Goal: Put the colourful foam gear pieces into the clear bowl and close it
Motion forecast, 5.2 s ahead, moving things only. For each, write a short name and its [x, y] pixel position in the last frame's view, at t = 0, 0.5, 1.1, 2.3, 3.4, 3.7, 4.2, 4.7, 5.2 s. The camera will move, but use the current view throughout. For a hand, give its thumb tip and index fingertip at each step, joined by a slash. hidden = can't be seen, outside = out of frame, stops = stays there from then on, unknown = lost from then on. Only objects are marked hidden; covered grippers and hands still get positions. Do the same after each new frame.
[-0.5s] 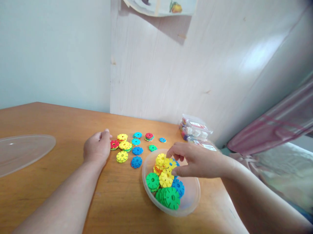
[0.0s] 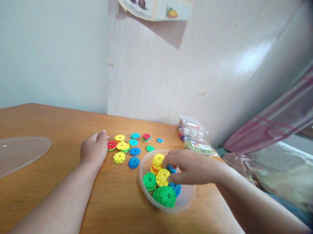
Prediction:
blue foam gear: [160, 140] [160, 140] [159, 140] [169, 165] stops
yellow foam gear: hidden hidden hidden [161, 140] [166, 139] [170, 168] [165, 174] [163, 177] [163, 177]
right hand: [172, 180]/[165, 171] [172, 164]/[164, 160] [158, 142]/[160, 141] [182, 158]/[179, 156] [168, 138]/[170, 140] [173, 161]/[174, 162] [170, 167]/[171, 172] [177, 146]/[181, 154] [174, 144]/[174, 153]

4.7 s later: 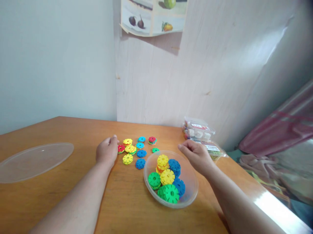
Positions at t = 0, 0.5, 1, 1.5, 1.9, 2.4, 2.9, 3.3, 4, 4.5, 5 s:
left hand: [115, 137]/[118, 143] [115, 137]/[117, 143] [115, 137]/[118, 143] [114, 137]/[117, 142] [114, 136]/[116, 139] [110, 136]/[112, 139] [116, 135]/[117, 138] [130, 134]/[129, 138] [137, 138]/[135, 141] [142, 134]/[139, 136] [158, 158]/[156, 162]
right hand: [179, 147]/[184, 155] [178, 145]/[179, 154] [176, 148]/[179, 156] [174, 150]/[177, 158] [174, 151]/[178, 158] [173, 152]/[176, 158] [173, 154]/[175, 160] [173, 157]/[174, 161] stops

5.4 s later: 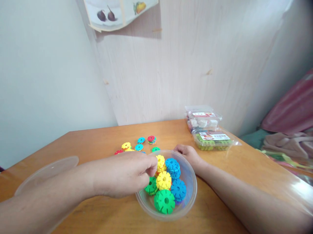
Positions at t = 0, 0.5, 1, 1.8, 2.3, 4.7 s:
left hand: [148, 176]/[150, 182] [144, 177]/[147, 186] [143, 181]/[144, 187] [145, 183]/[144, 188] [153, 185]/[147, 187] unknown

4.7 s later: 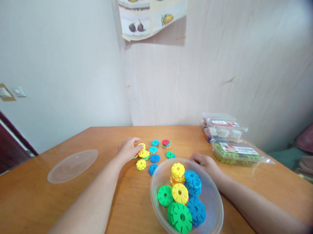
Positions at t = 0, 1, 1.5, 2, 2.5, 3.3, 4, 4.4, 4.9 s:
yellow foam gear: hidden [162, 144] [178, 167] [178, 167] [178, 167] [178, 167] hidden hidden hidden
yellow foam gear: hidden hidden [144, 146] [144, 146] [141, 145] [140, 145] [178, 166] stops

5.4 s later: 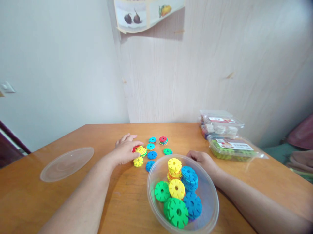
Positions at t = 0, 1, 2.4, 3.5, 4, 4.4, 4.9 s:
yellow foam gear: [141, 150] [167, 165] [175, 163] [175, 163] [175, 163] hidden hidden
yellow foam gear: hidden hidden [141, 151] [143, 147] [173, 175] [174, 164] [174, 164]
left hand: [138, 154]/[143, 146] [170, 174]/[172, 161] [140, 155]/[142, 148] [148, 153]/[144, 146] [182, 193]/[176, 172] [177, 171]/[170, 163] [132, 129]/[130, 135]

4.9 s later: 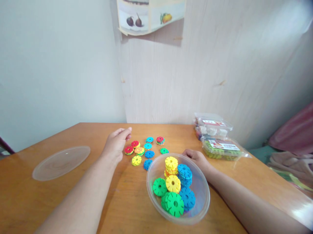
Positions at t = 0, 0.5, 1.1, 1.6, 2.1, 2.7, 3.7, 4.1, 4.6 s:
blue foam gear: [149, 154] [149, 154] [149, 154] [148, 154] [151, 153] [170, 154] [185, 172] stops
left hand: [132, 129]/[129, 135] [110, 137]/[112, 144] [114, 139]/[116, 146] [115, 139]/[117, 146] stops
right hand: [181, 158]/[185, 162] [187, 148]/[186, 159] [151, 158]/[157, 154] [145, 159]/[155, 153] [150, 156]/[156, 153] [167, 152]/[168, 153] [164, 153]/[165, 154] [147, 158]/[156, 153] [151, 158]/[157, 154]

